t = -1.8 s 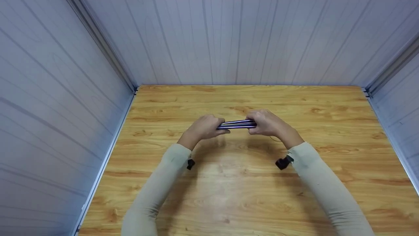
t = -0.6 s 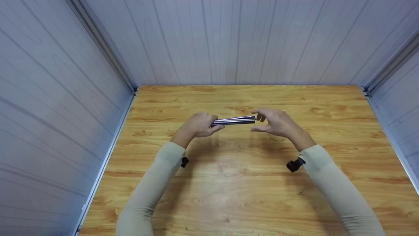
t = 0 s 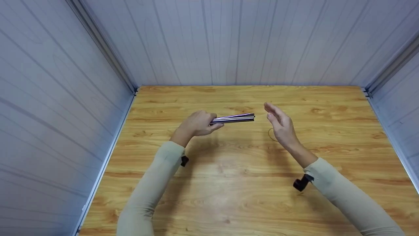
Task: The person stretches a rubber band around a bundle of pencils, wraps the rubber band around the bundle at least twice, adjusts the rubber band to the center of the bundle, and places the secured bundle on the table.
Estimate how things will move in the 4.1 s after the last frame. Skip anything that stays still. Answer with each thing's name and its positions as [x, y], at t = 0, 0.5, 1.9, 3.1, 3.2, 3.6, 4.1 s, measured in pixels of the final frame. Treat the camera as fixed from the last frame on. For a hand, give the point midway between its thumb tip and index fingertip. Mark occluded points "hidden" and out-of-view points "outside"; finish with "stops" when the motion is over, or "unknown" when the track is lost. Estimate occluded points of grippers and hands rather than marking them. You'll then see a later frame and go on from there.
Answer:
right hand: [265, 107] [255, 117] [252, 116] stops

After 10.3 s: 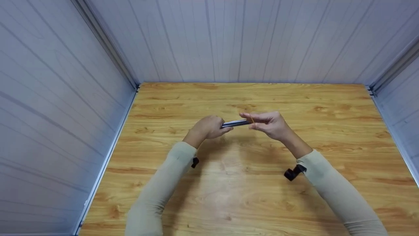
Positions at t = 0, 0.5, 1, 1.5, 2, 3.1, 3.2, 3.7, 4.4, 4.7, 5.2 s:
bundle of striped pencils: hidden [226, 110] [227, 107] [239, 119] [240, 120] [234, 118] [234, 116] [232, 106] [238, 112] [239, 118] [239, 120]
yellow rubber band: hidden [248, 121] [258, 118] [257, 120] [259, 121] [256, 120] [255, 120] [254, 120] [264, 113] [263, 118] [261, 119]

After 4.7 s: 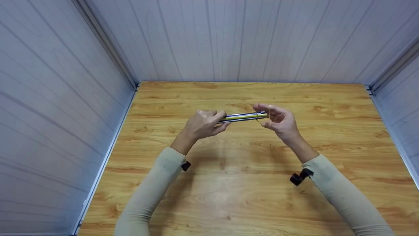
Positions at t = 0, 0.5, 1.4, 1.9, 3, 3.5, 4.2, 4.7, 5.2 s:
bundle of striped pencils: [239, 117] [239, 119] [240, 119] [241, 119] [248, 120] stops
yellow rubber band: [263, 117] [260, 118] [255, 118] [257, 118] [260, 119] [257, 119] [258, 119] [253, 119] [254, 119]
left hand: [224, 118] [225, 120] [224, 121] [226, 120] [233, 119] stops

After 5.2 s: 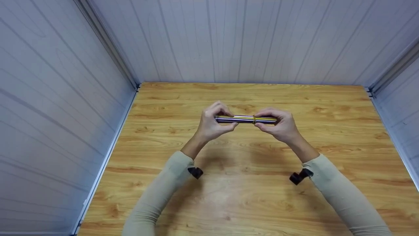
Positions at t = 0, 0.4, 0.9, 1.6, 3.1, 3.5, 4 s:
yellow rubber band: [254, 120] [255, 120] [254, 120] [253, 122] [248, 120] [245, 113] [246, 121]

